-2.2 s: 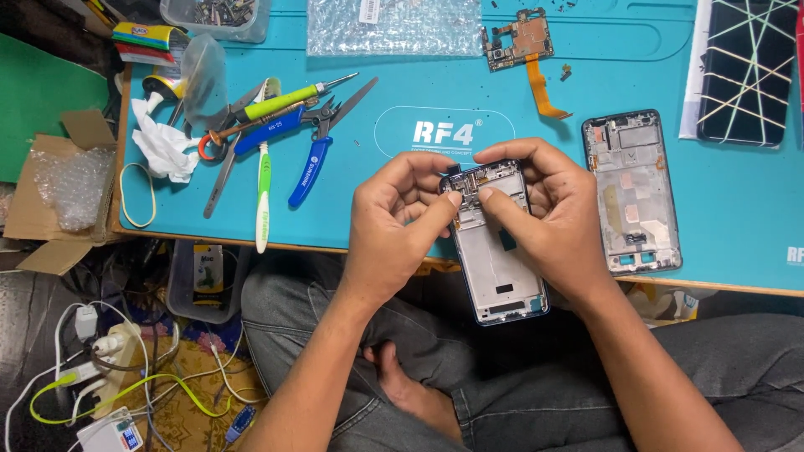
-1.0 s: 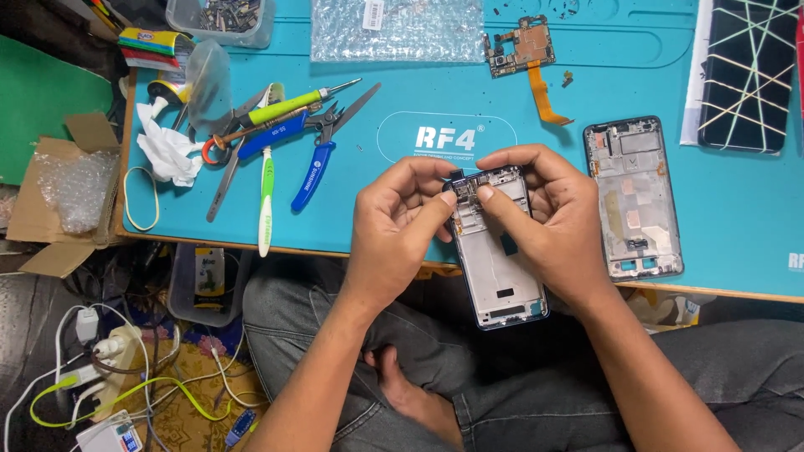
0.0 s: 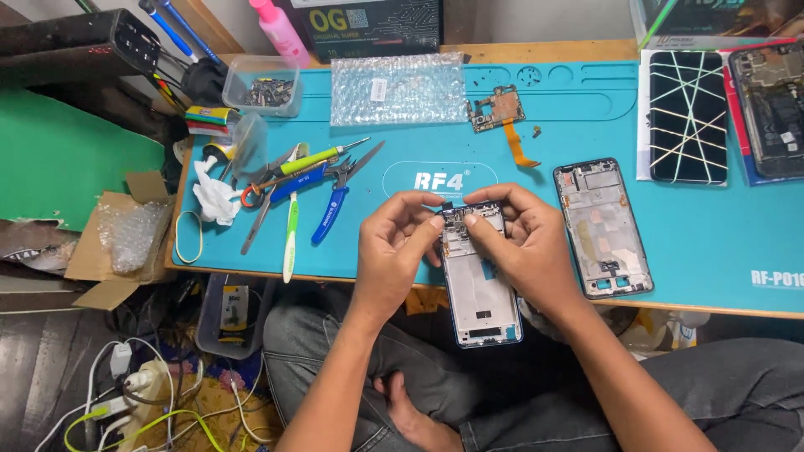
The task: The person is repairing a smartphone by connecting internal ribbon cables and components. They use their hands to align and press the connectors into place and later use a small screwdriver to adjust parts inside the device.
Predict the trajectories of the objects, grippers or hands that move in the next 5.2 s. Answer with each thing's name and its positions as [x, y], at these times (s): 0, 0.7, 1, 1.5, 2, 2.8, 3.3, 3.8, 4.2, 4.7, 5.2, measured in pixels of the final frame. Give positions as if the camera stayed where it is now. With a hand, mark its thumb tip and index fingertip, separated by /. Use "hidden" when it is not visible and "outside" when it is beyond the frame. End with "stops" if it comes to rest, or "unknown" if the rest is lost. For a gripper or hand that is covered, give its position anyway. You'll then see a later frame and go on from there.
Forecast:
blue-edged smartphone frame with silver interior: [481, 275] [484, 276] [483, 275] [478, 272] [480, 271] [481, 270] [481, 270] [480, 270] [472, 263] [469, 270] [467, 262]
left hand: [439, 221]/[444, 203] [445, 221]/[446, 206] [444, 223]/[447, 207] [445, 226]/[445, 206] [443, 224]/[446, 205] [440, 231]/[445, 197] [448, 238]/[445, 198] [447, 238]/[444, 197] [443, 235]/[443, 200] [442, 233]/[443, 198] [439, 226]/[437, 187]

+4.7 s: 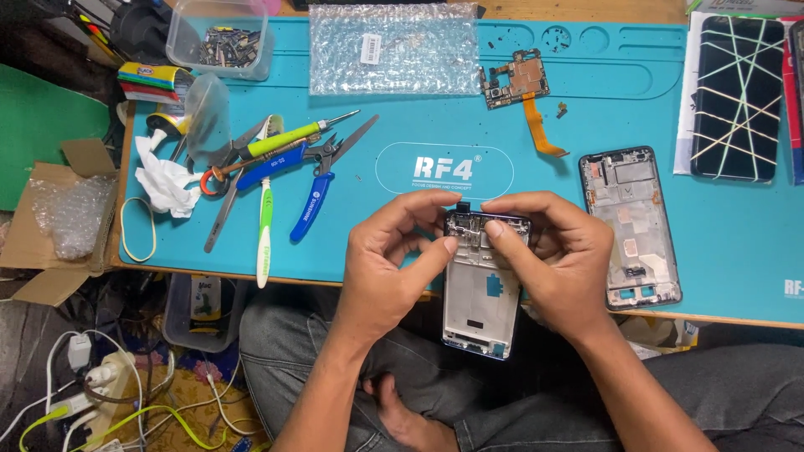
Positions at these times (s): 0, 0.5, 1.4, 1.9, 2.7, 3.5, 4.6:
left hand: [451, 239]/[455, 196] [448, 229]/[446, 182] [452, 231]/[450, 190] stops
right hand: [495, 220]/[491, 202] [501, 212]/[482, 199] stops

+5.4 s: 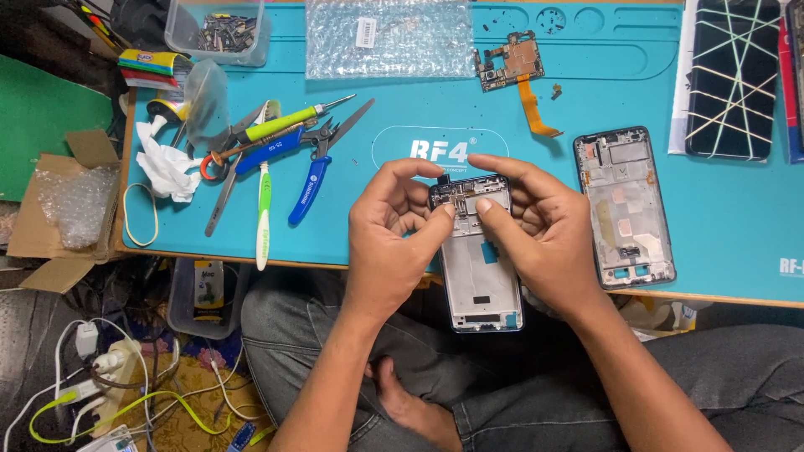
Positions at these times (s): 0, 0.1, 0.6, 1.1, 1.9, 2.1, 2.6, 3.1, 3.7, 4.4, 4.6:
blue-edged smartphone frame with silver interior: [477, 255] [479, 256] [484, 257] [489, 258] [520, 249] [504, 257] [511, 259] [467, 242] [464, 250] [469, 247] [472, 248]
left hand: [444, 212]/[439, 174] [447, 211]/[443, 174] [449, 212]/[447, 181] [449, 211]/[450, 182] [470, 192]/[457, 175] [470, 201]/[453, 167] [478, 200]/[461, 161] [439, 191]/[426, 154] stops
right hand: [484, 200]/[475, 154] [485, 198]/[475, 154] [489, 192]/[478, 155] [487, 190]/[477, 155] [561, 194]/[505, 183] [553, 207]/[490, 201] [575, 209]/[520, 191] [603, 207]/[673, 153] [589, 210]/[668, 137] stops

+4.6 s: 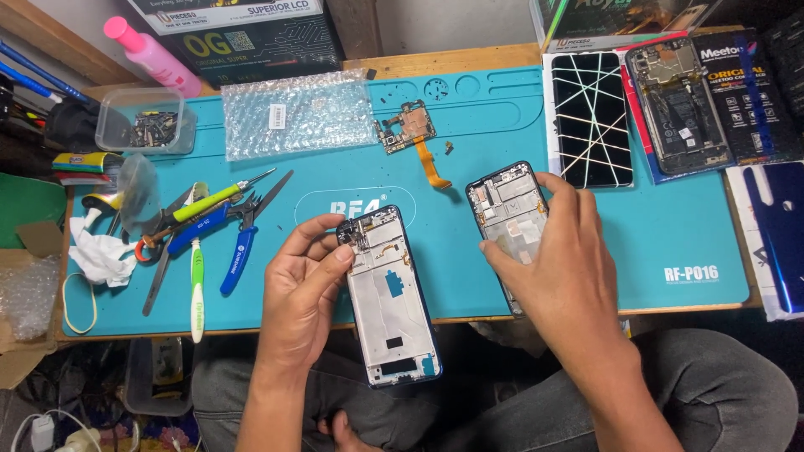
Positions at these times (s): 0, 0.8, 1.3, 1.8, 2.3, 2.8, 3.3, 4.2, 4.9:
blue-edged smartphone frame with silver interior: [388, 295] [420, 294] [445, 307] [441, 304] [445, 303] [444, 308] [444, 297] [435, 293] [423, 282]
left hand: [348, 251]/[340, 218] [363, 250]/[356, 220] [400, 264]/[390, 237] [399, 259]/[392, 240] [407, 262]/[396, 245] [409, 264]/[397, 247] [395, 255]/[376, 226] [412, 257]/[415, 252] [409, 252]/[411, 250]
right hand: [488, 247]/[541, 177] [443, 245]/[417, 214] [426, 264]/[407, 234] [422, 265]/[407, 237] [427, 268]/[414, 244] [422, 267]/[411, 241] [432, 257]/[417, 227] [432, 260]/[422, 224] [430, 261]/[437, 220]

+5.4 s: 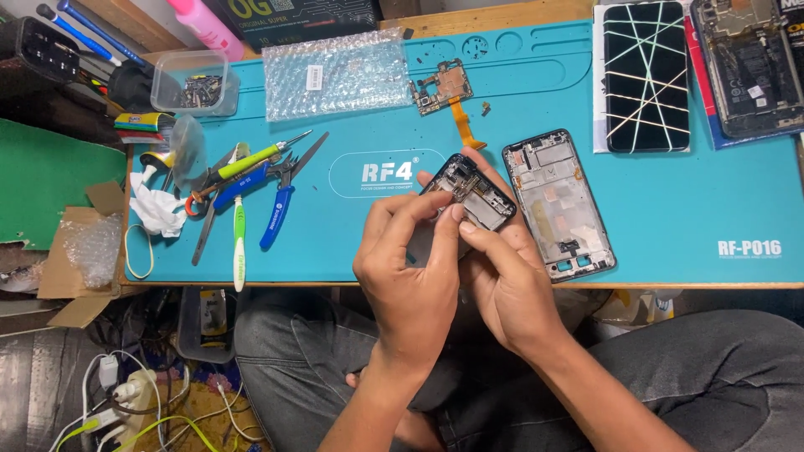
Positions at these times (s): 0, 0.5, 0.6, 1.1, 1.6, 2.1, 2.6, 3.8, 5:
blue-edged smartphone frame with silver interior: [437, 230] [436, 230] [438, 231] [442, 230] [492, 262] [512, 264] [520, 271] [542, 279] [510, 288]
left hand: [453, 206]/[448, 196] [459, 202]/[454, 194] [461, 203]/[456, 195] [436, 209]/[436, 197] [439, 220]/[443, 213] [445, 223]/[453, 221] [456, 213]/[445, 168] [486, 215]/[492, 181] [465, 217]/[451, 164]
right hand: [462, 224]/[466, 153] [522, 204]/[471, 151] [524, 205]/[474, 152] [524, 182]/[460, 147] [532, 158]/[451, 161] [521, 162]/[446, 170] [521, 167]/[442, 180] [540, 167]/[459, 192] [531, 160]/[455, 168]

